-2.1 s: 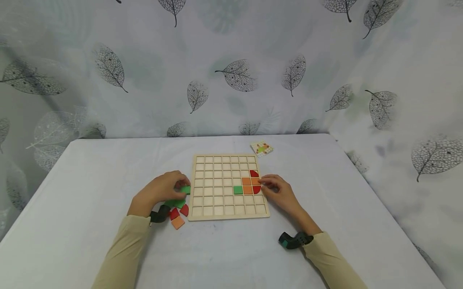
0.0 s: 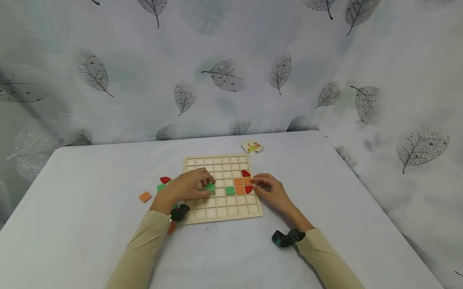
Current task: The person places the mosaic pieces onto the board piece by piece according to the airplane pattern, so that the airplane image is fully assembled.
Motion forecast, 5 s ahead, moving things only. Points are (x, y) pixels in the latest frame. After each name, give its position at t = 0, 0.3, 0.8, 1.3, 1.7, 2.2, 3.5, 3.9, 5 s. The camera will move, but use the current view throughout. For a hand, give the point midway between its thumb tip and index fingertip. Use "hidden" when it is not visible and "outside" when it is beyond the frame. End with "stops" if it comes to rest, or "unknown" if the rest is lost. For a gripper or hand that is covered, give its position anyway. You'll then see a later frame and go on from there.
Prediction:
green square tile: (210, 187) (217, 186) (224, 184) (228, 183) stops
left hand: (214, 189) (221, 188) (227, 185) (230, 184) (230, 184) (230, 184) (206, 184) (199, 184) (179, 184)

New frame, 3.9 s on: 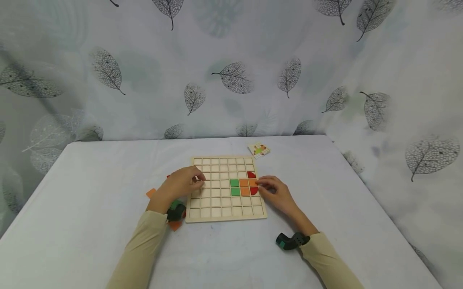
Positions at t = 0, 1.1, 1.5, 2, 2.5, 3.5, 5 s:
green square tile: hidden (178, 181) (179, 182) (180, 182) (183, 180) (197, 184) (222, 192)
left hand: (205, 184) (185, 183) (183, 184) (183, 183) (187, 182) (201, 185) (223, 194)

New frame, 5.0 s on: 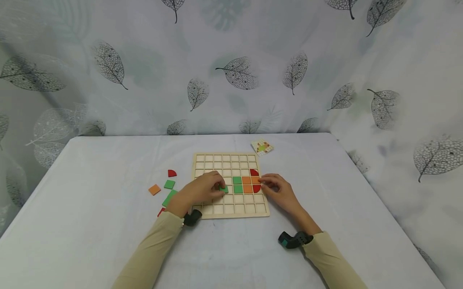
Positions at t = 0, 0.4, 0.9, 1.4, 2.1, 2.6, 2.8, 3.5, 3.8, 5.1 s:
left hand: (226, 191) (227, 191) (229, 192) (228, 192) (217, 187) (205, 184) (202, 185) (188, 194) (184, 202) (185, 196)

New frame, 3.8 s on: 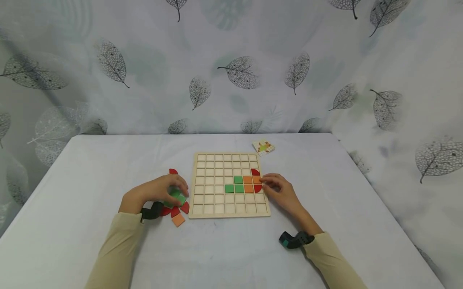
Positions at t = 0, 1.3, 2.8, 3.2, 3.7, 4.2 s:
green square tile: (180, 199) (183, 193) (202, 184) (212, 182) (222, 182) (228, 181)
left hand: (185, 201) (186, 195) (205, 186) (216, 184) (226, 183) (232, 182)

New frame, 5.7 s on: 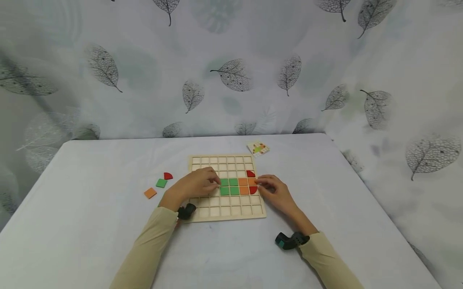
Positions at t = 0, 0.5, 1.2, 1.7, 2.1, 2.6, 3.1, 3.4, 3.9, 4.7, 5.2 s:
orange square tile: (174, 224) (174, 224) (174, 224) (174, 224) (174, 224) (174, 224) (173, 226) (175, 223) (177, 217) (191, 209) (202, 203)
left hand: (220, 187) (207, 188) (195, 195) (189, 203) (183, 210) (177, 220) (175, 227) (175, 224) (176, 218) (192, 210) (204, 206)

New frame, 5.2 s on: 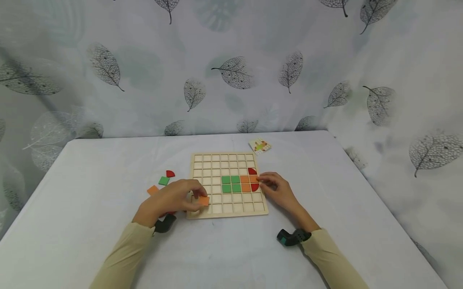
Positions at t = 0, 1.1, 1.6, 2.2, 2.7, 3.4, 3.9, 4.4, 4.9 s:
orange square tile: (204, 201) (226, 198) stops
left hand: (206, 203) (228, 200) (228, 200) (224, 201) (216, 199) (200, 201) (188, 206) (185, 209) (183, 208)

